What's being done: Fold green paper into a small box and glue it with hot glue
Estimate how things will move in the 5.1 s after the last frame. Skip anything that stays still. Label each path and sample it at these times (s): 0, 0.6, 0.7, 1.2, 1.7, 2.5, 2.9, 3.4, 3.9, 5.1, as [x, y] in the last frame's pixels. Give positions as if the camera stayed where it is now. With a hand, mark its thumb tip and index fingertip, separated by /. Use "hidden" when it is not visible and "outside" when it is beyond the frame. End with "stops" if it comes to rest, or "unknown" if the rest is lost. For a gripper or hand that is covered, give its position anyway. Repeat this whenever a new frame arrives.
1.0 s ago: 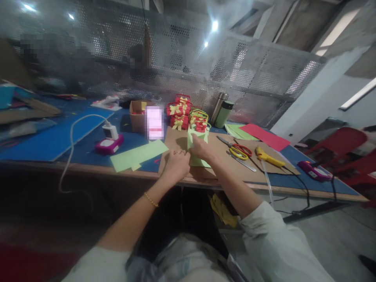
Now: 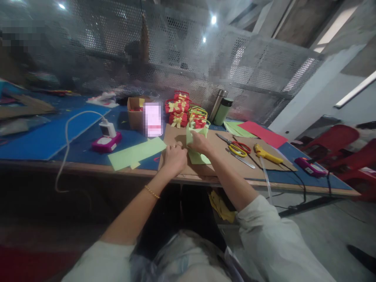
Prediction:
left hand: [183, 155]/[185, 155] [182, 154]/[182, 154] [183, 154]/[182, 155] [182, 153]/[183, 152] [186, 153]/[197, 140] [186, 153]/[194, 153] [188, 156]/[193, 156] [199, 164]/[195, 160] [197, 163]/[193, 160] [193, 149]/[190, 153]
right hand: [189, 146]/[188, 136] [190, 145]/[186, 137] [191, 145]/[187, 140] [190, 147]/[187, 145] [196, 149]/[190, 144] [212, 149]/[202, 143] [206, 156]/[207, 158] [211, 161]/[209, 164] [207, 162]/[205, 164] [206, 151]/[205, 155]

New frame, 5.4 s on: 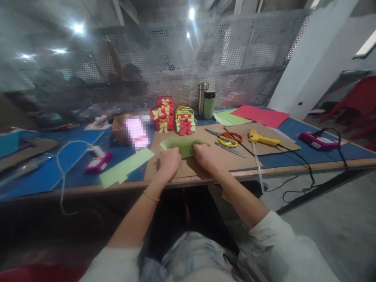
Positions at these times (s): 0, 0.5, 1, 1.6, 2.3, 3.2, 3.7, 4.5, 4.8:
folded light green paper box: [184, 145] [184, 144] [184, 143] [185, 141] [185, 143] [187, 144] [188, 144] [187, 140] [189, 139]
left hand: [177, 153]/[178, 155] [177, 153]/[178, 154] [176, 152]/[177, 152] [176, 151]/[178, 153] [200, 179]/[189, 165] [196, 171]/[184, 159] [197, 170]/[187, 158] [183, 161]/[185, 161] [182, 161]/[184, 160]
right hand: [193, 151]/[194, 152] [195, 151]/[193, 153] [195, 151]/[192, 151] [192, 156]/[192, 158] [194, 158]/[190, 159] [194, 159]/[188, 158] [193, 159]/[188, 158] [191, 158]/[190, 160] [189, 150]/[189, 153]

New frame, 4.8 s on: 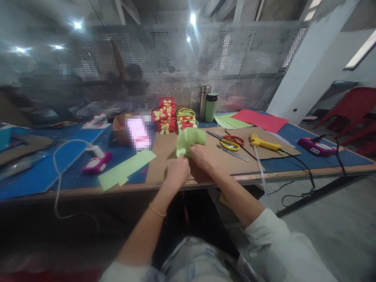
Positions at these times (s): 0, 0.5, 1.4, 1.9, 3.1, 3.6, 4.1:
folded light green paper box: [191, 140] [192, 139] [188, 139] [188, 139] [185, 142] [185, 141] [182, 142]
left hand: [184, 163]/[186, 161] [181, 157]/[186, 150] [181, 156]/[185, 154] unknown
right hand: [192, 152]/[191, 155] [190, 149]/[188, 151] [190, 148]/[189, 149] [191, 148]/[188, 148] [198, 163]/[191, 161] [214, 157]/[207, 155] [208, 160]/[203, 160]

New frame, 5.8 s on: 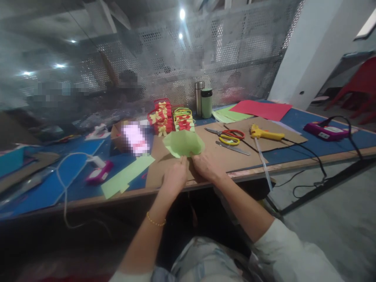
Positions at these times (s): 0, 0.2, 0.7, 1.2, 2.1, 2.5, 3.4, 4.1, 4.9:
left hand: [180, 169]/[184, 157] [180, 168]/[182, 157] [181, 165]/[181, 160] [187, 162]/[183, 162] [186, 163]/[185, 164] [185, 162]/[182, 161] [185, 162]/[179, 163] [190, 164]/[186, 161] [178, 172]/[184, 166]
right hand: [194, 159]/[191, 158] [193, 159]/[191, 158] [194, 159]/[193, 161] [192, 160]/[193, 163] [197, 167]/[199, 168] [196, 165]/[198, 168] [198, 164]/[199, 168] [200, 164]/[199, 166] [193, 166]/[189, 167]

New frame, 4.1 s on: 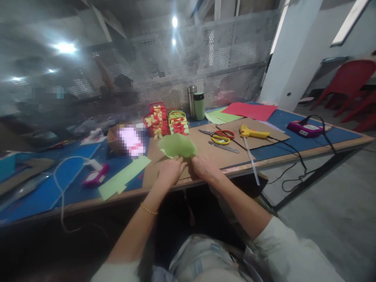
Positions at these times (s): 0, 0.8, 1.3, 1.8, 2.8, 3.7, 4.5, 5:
folded light green paper box: [177, 146] [185, 148] [186, 150] [185, 149] [185, 150] [184, 150] [184, 149] [181, 147]
left hand: [185, 164]/[182, 161] [174, 171]/[180, 166] [171, 175]/[176, 169] [171, 175]/[175, 171] [174, 173]/[177, 170] [176, 169]/[180, 165] [177, 168]/[182, 165] [177, 165]/[178, 168]
right hand: [195, 163]/[195, 166] [188, 165]/[184, 166] [181, 161]/[182, 164] unknown

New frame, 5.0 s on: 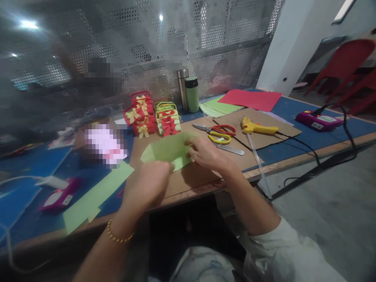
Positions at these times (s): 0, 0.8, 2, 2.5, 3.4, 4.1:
left hand: [167, 174]/[168, 177] [162, 175]/[168, 175] [161, 174]/[172, 163] [162, 176]/[173, 164] [164, 183]/[175, 169] [157, 187]/[172, 169]
right hand: [191, 148]/[183, 147] [194, 160]/[191, 164] [186, 161]/[181, 165] [185, 160]/[182, 164] stops

